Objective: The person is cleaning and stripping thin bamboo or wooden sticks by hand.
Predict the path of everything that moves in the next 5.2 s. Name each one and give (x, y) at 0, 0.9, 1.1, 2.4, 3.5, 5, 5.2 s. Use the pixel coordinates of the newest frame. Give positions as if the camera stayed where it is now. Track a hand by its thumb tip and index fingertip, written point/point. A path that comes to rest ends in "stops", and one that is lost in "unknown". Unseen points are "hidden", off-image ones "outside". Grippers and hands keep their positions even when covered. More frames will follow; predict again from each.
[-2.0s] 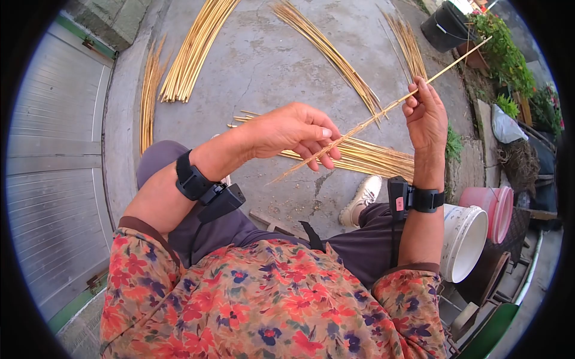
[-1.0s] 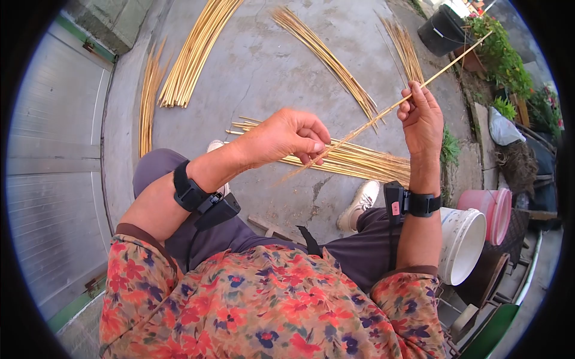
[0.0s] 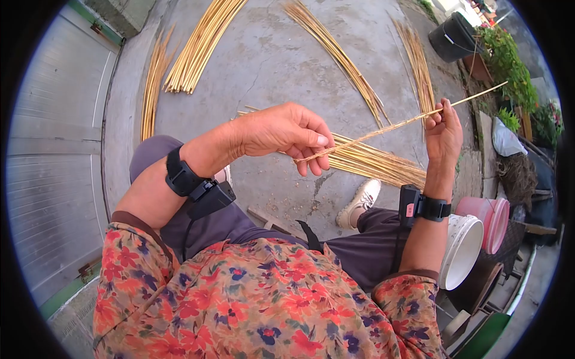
thin straw-colored stalk with wispy tip: (402, 123) (418, 124) (413, 125) (365, 111) (325, 61) hidden hidden
left hand: (330, 139)/(331, 152) (286, 162)/(295, 161) (306, 147)/(311, 146) (319, 120)/(321, 114) (259, 83)/(266, 68) (297, 143)/(302, 133) (296, 140)/(304, 128)
right hand: (448, 105)/(442, 100) (459, 109)/(453, 111) (447, 107)/(441, 109) (384, 104)/(369, 104) (397, 150)/(395, 146) (364, 92)/(364, 88) (338, 105)/(337, 101)

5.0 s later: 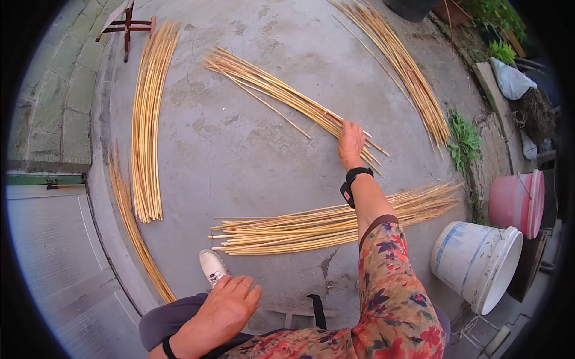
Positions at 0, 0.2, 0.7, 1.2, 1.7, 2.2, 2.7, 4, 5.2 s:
thin straw-colored stalk with frayed tip: hidden hidden hidden hidden (278, 157) (387, 344) (433, 322) (468, 262) (423, 328)
left hand: (256, 305)/(257, 291) (252, 306)/(254, 291) (252, 315)/(255, 301) (261, 312)/(261, 304) (265, 312)/(262, 309) outside (309, 347)/(326, 335) (288, 354)/(292, 348) (307, 343)/(310, 339)
right hand: (335, 126)/(332, 120) (307, 166)/(304, 162) (335, 198)/(334, 197) (330, 203)/(327, 201) (333, 191)/(327, 186) (481, 283)/(470, 272) (434, 301)/(418, 291) (486, 254)/(477, 243) (452, 297)/(437, 286)

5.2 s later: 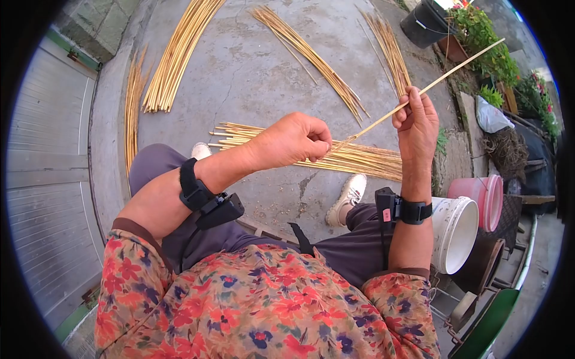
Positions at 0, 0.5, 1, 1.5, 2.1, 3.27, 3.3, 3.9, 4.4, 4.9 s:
thin straw-colored stalk with frayed tip: (409, 101) (428, 106) (420, 98) (417, 83) (446, 90) (440, 81) (440, 81) (442, 83) (448, 84) (443, 110)
left hand: (327, 147)/(327, 152) (310, 172)/(306, 172) (334, 148)/(334, 151) (328, 157)/(327, 161) (313, 143)/(310, 147) (334, 141)/(330, 150) (334, 140)/(330, 149) (332, 136)/(331, 145) (328, 132)/(329, 143) (316, 150)/(316, 157)
right hand: (417, 92)/(408, 89) (442, 96)/(432, 88) (427, 90)/(418, 86) (420, 96)/(410, 92) (427, 91)/(419, 87) (418, 90)/(408, 87) (418, 90)/(409, 88) (420, 92)/(410, 89) (421, 92)/(411, 89) (436, 97)/(427, 89)

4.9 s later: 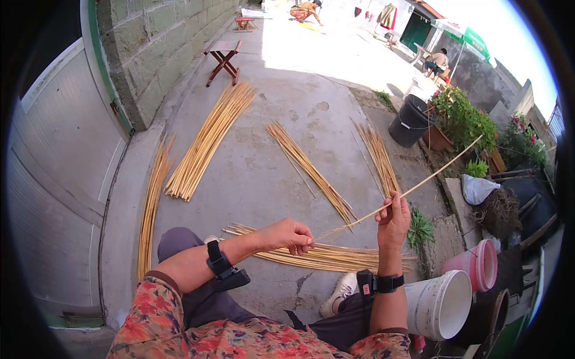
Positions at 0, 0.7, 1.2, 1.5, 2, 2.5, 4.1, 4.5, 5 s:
thin straw-colored stalk with frayed tip: (404, 195) (372, 191) (373, 186) (374, 185) (375, 190) (375, 185) (372, 186) (375, 184) (385, 195)
left hand: (309, 238)/(309, 243) (322, 224)/(325, 227) (320, 231)/(320, 233) (317, 233)/(318, 236) (320, 232)/(322, 232) (316, 233)/(318, 232) (315, 236)/(316, 234) (313, 234)/(311, 234) (308, 236)/(309, 238)
right hand: (400, 186)/(393, 182) (380, 185)/(371, 181) (376, 184)/(368, 182) (374, 185)/(366, 183) (379, 187)/(370, 183) (374, 186)/(366, 182) unknown

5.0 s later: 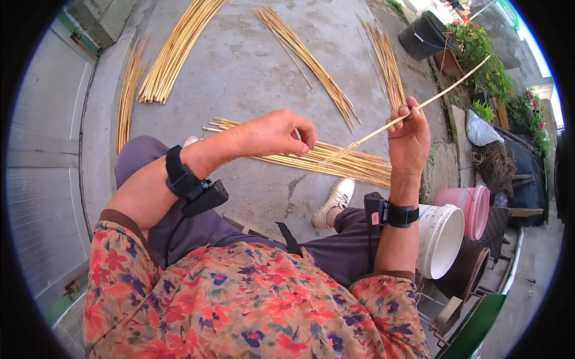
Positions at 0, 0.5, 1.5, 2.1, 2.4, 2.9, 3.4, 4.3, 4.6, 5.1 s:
thin straw-colored stalk with frayed tip: (412, 111) (414, 97) (339, 104) (278, 98) (263, 89) (257, 75) (247, 87) (242, 88) (227, 80) (221, 94)
left hand: (313, 147)/(313, 150) (317, 143)/(314, 150) (297, 115)/(298, 108) (264, 96)/(264, 98) (254, 88)/(257, 91) (230, 67)/(238, 70) (273, 106)/(270, 104) (261, 95)/(255, 94) (272, 103)/(267, 102) (279, 114)/(273, 112)
right hand: (415, 111)/(407, 99) (398, 104)/(390, 96) (380, 106)/(368, 101) (355, 112)/(355, 108) (344, 126)/(344, 119) (349, 132)/(348, 126) (334, 134)/(334, 128) (336, 134)/(335, 129) (333, 134)/(330, 130) (330, 130)/(330, 124)

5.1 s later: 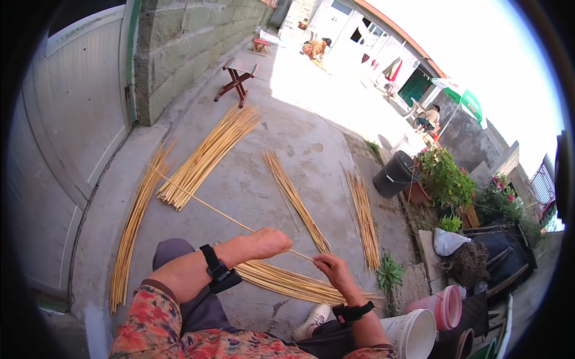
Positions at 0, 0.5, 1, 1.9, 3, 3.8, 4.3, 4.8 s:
thin straw-colored stalk with frayed tip: (247, 229) (240, 235) (240, 224) (278, 198) (295, 214) hidden hidden hidden
thin straw-colored stalk: hidden hidden hidden hidden hidden hidden (288, 276) (308, 222)
left hand: (284, 251)/(280, 249) (274, 252)/(273, 251) (263, 243)/(263, 243) (258, 255)/(257, 251) (259, 265)/(264, 259) (265, 270)/(272, 262) (266, 270)/(272, 264) (277, 258)/(279, 252)
right hand: (316, 264)/(316, 260) (313, 265)/(314, 262) (309, 264)/(308, 261) (312, 249)/(311, 248) (313, 241)/(315, 239) (286, 275)/(286, 274) (283, 275)/(281, 274) (308, 226)/(304, 227)

